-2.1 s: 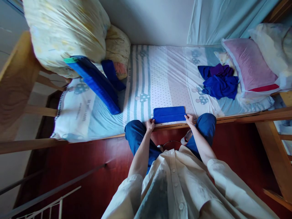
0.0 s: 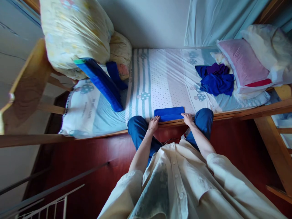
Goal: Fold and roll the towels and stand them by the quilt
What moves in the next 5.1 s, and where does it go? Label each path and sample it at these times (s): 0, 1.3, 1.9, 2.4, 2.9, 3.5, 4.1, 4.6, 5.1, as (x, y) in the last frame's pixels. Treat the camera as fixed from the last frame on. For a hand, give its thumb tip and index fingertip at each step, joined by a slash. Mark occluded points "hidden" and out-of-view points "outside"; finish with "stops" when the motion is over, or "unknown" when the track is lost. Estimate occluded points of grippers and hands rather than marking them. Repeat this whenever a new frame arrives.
blue towel: (169, 114) (169, 111) (169, 111) (169, 111) (169, 110) (172, 109) (150, 99) (113, 75) (108, 73)
left hand: (156, 123)/(160, 116) (155, 112)/(154, 114) (155, 111)/(154, 113) (157, 113)/(155, 112) (159, 111)/(157, 109) (169, 108)/(170, 100) (152, 103)/(143, 93) (132, 89)/(121, 87) (127, 88)/(117, 88)
right hand: (184, 117)/(179, 114) (181, 108)/(183, 111) (181, 107)/(183, 110) (183, 115)/(184, 111) (175, 123)/(173, 118) (168, 111)/(168, 104) (141, 93)/(148, 93) (100, 72)/(106, 70) (95, 69)/(102, 65)

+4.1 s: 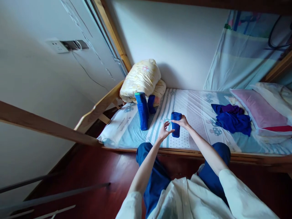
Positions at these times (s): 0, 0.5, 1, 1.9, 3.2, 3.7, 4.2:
blue towel: (176, 125) (154, 105) (150, 103) (150, 103) (151, 106) stops
blue towel: (234, 123) (234, 123) (234, 123) (234, 123) (234, 123) (234, 123) (222, 133)
left hand: (175, 128)/(169, 120) (159, 115)/(152, 112) (155, 114)/(148, 112) (155, 115)/(149, 112) (184, 143)/(183, 137) (184, 142)/(183, 136) (185, 167)/(187, 156)
right hand: (171, 120)/(174, 120) (147, 102)/(150, 101) (143, 99)/(147, 97) unknown

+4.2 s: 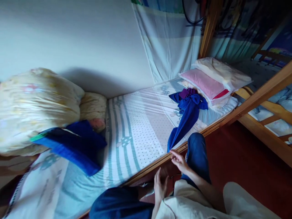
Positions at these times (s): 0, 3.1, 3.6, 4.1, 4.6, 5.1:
blue towel: (186, 120) (118, 202) (138, 172) (148, 141) (141, 130) (149, 136)
left hand: (166, 177)/(163, 164) outside outside (65, 161)/(70, 161) (80, 167)/(87, 160) (111, 175)/(115, 174)
right hand: (171, 159)/(169, 151) (195, 135)/(195, 135) (205, 128)/(206, 126) (185, 110)/(188, 111) (183, 117)/(181, 117) (184, 129)/(182, 130)

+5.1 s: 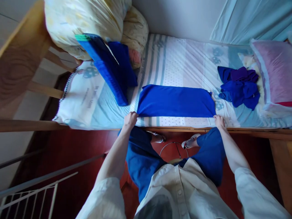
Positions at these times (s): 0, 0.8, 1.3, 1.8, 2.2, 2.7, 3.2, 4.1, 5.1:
blue towel: (176, 102) (175, 107) (171, 107) (170, 107) (170, 107) (173, 105) (174, 106) (173, 106) (172, 108)
left hand: (136, 116)/(139, 117) (167, 115)/(167, 109) (166, 119)/(165, 110) (166, 119)/(165, 110) (166, 119)/(165, 110) (166, 118)/(165, 110) (165, 116)/(166, 110) (154, 98)/(152, 93) (169, 108)/(167, 102)
right hand: (215, 118)/(211, 117) (186, 114)/(182, 108) (171, 110)/(167, 104) (199, 110)/(198, 104) (212, 110)/(212, 107) (171, 109)/(173, 102) (171, 110)/(172, 104) stops

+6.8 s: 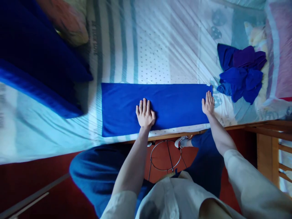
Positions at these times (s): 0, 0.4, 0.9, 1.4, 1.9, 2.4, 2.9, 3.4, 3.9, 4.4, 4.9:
blue towel: (157, 108) (159, 106) (161, 107) (166, 109) (166, 107) (166, 105) (174, 111) (201, 146) (208, 189) (206, 208) outside
left hand: (152, 110)/(149, 99) (120, 96)/(110, 86) (117, 113)/(107, 105) (151, 127)/(151, 116) (166, 98)/(168, 90) (166, 86)/(165, 83) (165, 77)/(165, 78) (168, 120)/(146, 97) unknown
right hand: (203, 98)/(206, 90) (203, 99)/(206, 90) (204, 99)/(208, 94) (180, 127)/(178, 122) (164, 127)/(162, 130) (168, 123)/(165, 127) (186, 133)/(179, 135) (239, 153)/(237, 133) outside outside outside/(270, 172)

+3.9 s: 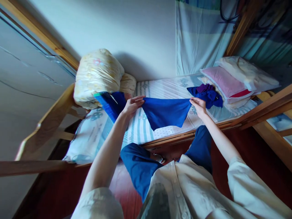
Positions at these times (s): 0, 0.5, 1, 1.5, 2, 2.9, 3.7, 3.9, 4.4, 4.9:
blue towel: (167, 112) (165, 113) (168, 124) (165, 115) (163, 106) (168, 122) stops
left hand: (146, 101)/(145, 96) (140, 103)/(138, 102) (141, 118)/(138, 119) (145, 102)/(142, 103) (146, 115)/(146, 114) (154, 139)/(153, 138) (156, 129)/(156, 129) (154, 127)/(154, 127) (154, 116)/(155, 114) (154, 112)/(155, 112)
right hand: (188, 99)/(189, 98) (187, 101)/(189, 99) (190, 111)/(191, 109) (180, 97)/(182, 96) (180, 108)/(180, 108) (183, 132)/(184, 131) (179, 122)/(177, 121) (178, 120)/(177, 119) (176, 113)/(175, 112) (174, 109)/(174, 109)

